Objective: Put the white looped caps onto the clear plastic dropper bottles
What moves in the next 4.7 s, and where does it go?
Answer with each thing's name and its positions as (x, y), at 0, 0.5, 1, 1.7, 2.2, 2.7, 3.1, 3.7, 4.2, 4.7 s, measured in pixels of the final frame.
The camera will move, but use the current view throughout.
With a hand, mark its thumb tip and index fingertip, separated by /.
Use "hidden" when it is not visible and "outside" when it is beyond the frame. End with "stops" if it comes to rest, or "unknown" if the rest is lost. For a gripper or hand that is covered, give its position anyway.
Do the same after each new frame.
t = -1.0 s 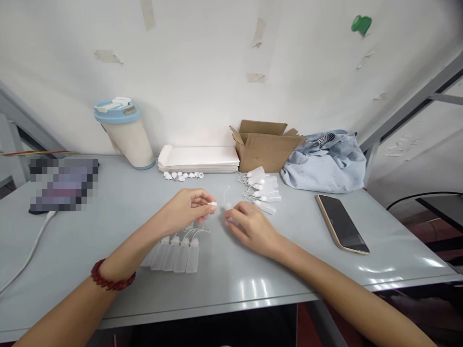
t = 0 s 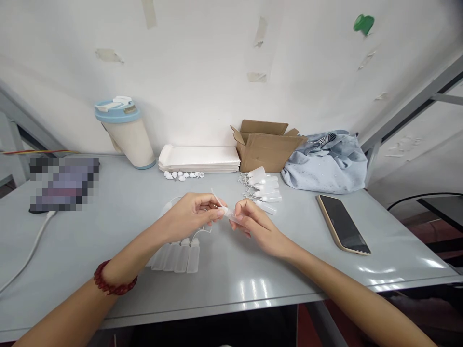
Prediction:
clear plastic dropper bottle: (233, 216) (236, 219) (238, 218) (238, 215) (232, 210) (237, 211) (234, 211) (238, 211) (237, 215) (250, 196)
white looped cap: (224, 210) (227, 215) (228, 213) (226, 211) (220, 209) (224, 211) (221, 210) (227, 211) (227, 213) (241, 195)
left hand: (226, 210)/(226, 215) (230, 213)/(225, 223) (230, 212)/(227, 224) (230, 212)/(230, 217) (228, 206)/(222, 226) (230, 216)/(227, 220) (230, 207)/(222, 229) (229, 210)/(216, 230) (229, 216)/(227, 221) (200, 189)/(201, 191)
right hand: (238, 215)/(238, 219) (238, 209)/(241, 215) (238, 206)/(242, 213) (238, 203)/(241, 212) (237, 216)/(231, 208) (240, 211)/(233, 213) (240, 214)/(233, 207) (241, 211)/(236, 215) (238, 205)/(252, 221) (250, 195)/(249, 196)

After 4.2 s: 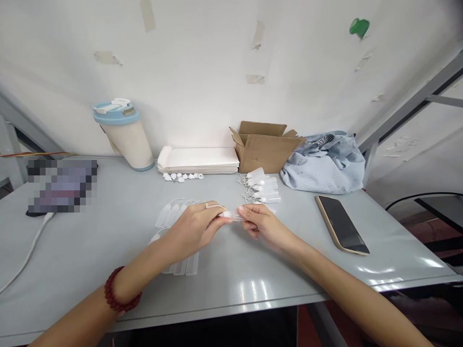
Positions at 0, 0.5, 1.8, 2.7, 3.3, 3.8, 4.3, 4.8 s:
clear plastic dropper bottle: (237, 216) (249, 197) hidden (268, 211) stops
clear plastic dropper bottle: (192, 263) (192, 263) (192, 263) (205, 246) (234, 213) (226, 215) (225, 218) (239, 203)
white looped cap: (226, 214) (240, 196) hidden (258, 211) (258, 211) (258, 211) (258, 211) hidden
white looped cap: hidden hidden hidden (211, 200) (214, 201) (220, 209) (220, 213) (232, 191)
left hand: (228, 217)/(226, 223) (199, 191)/(201, 192) (179, 188)/(184, 189) (212, 202)/(213, 200) (218, 202)/(219, 203) (224, 209)/(226, 214) (225, 212)/(223, 225) (240, 216)/(240, 219)
right hand: (237, 206)/(252, 222) (249, 196)/(248, 197) (257, 213)/(249, 211) (202, 274)/(202, 259) (230, 221)/(227, 218) (236, 229)/(229, 232) (235, 222)/(231, 225) (241, 201)/(245, 202)

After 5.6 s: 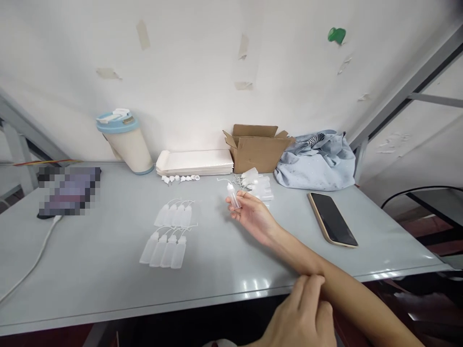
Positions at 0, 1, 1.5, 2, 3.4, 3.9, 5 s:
clear plastic dropper bottle: (234, 199) (225, 204) (227, 213) (225, 208) stops
white looped cap: (231, 188) (219, 197) (216, 205) (213, 201) (217, 207) stops
left hand: (317, 313)/(317, 287) (221, 191)/(219, 199) (218, 203)/(220, 206) (217, 200)/(214, 211) (220, 207)/(215, 220) (221, 206)/(219, 216) (207, 195)/(205, 204)
right hand: (237, 197)/(241, 196) (227, 205)/(229, 208) (228, 206)/(230, 206) (232, 198)/(226, 206) (230, 204)/(226, 208) (231, 203)/(228, 210) (233, 197)/(241, 215)

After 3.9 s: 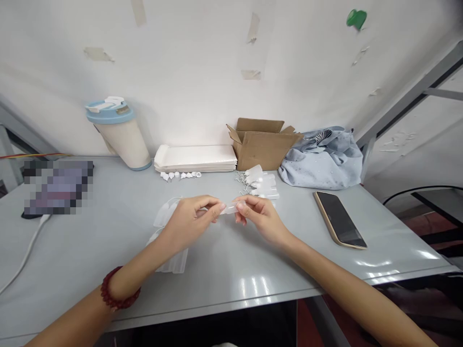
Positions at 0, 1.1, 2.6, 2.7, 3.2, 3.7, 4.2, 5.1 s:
clear plastic dropper bottle: (179, 261) (179, 261) (179, 261) (179, 261) (179, 261) (196, 244) (226, 208) (222, 219)
white looped cap: hidden hidden (174, 180) (175, 180) (189, 187) (196, 193) (199, 196) (215, 209)
left hand: (226, 206)/(224, 217) (210, 194)/(207, 204) (166, 188)/(171, 188) (169, 188)/(173, 187) (189, 187)/(191, 188) (198, 192)/(200, 192) (201, 192)/(202, 194) (218, 203)/(217, 207)
right hand: (237, 203)/(234, 210) (238, 197)/(247, 216) (262, 196)/(259, 197) (255, 200)/(251, 202) (192, 287)/(182, 258) (191, 284)/(193, 257) (225, 220)/(224, 221) (226, 222)/(232, 221)

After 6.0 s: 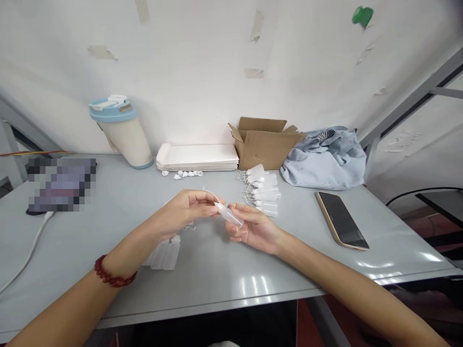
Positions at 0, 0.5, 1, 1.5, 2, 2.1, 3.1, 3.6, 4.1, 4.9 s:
left hand: (222, 208)/(225, 208) (223, 206)/(223, 208) (223, 208)/(223, 209) (221, 204)/(221, 208) (222, 205)/(220, 209) (222, 206)/(219, 211) (223, 207)/(216, 219) (223, 204)/(217, 217) (224, 208)/(219, 226) (227, 212)/(228, 219)
right hand: (232, 210)/(238, 216) (230, 207)/(231, 216) (228, 212)/(221, 226) (229, 211)/(220, 225) (228, 210)/(220, 224) (228, 211)/(220, 225) (226, 214)/(224, 218) (228, 213)/(228, 217) (232, 216)/(226, 206) (236, 203)/(237, 217)

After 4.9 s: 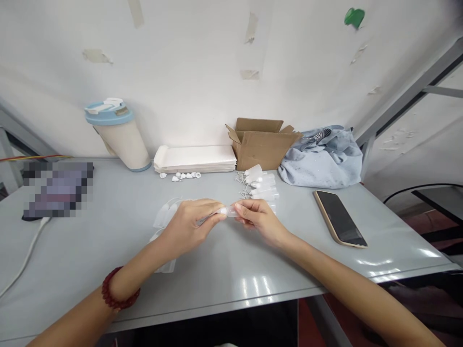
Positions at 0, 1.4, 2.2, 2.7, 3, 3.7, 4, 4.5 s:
clear plastic dropper bottle: (232, 212) (263, 189) hidden hidden hidden hidden hidden hidden
clear plastic dropper bottle: hidden (188, 215) (188, 215) (190, 212) (202, 208) (218, 207) (221, 208) (226, 211)
white looped cap: (224, 211) (256, 184) hidden hidden hidden hidden hidden hidden
white looped cap: (163, 175) (166, 177) (158, 179) (179, 180) (180, 179) (208, 200) (212, 203) (214, 205)
left hand: (225, 213)/(226, 221) (164, 181)/(170, 179) (163, 183)/(168, 181) (186, 180)/(185, 176) (187, 179)/(186, 178) (212, 200)/(213, 197) (215, 203)/(216, 199) (218, 206)/(219, 203)
right hand: (234, 204)/(235, 218) (265, 185)/(262, 183) (257, 186)/(253, 184) (196, 227)/(188, 219) (199, 222)/(198, 219) (225, 222)/(215, 222) (229, 222)/(219, 224) (231, 206)/(229, 212)

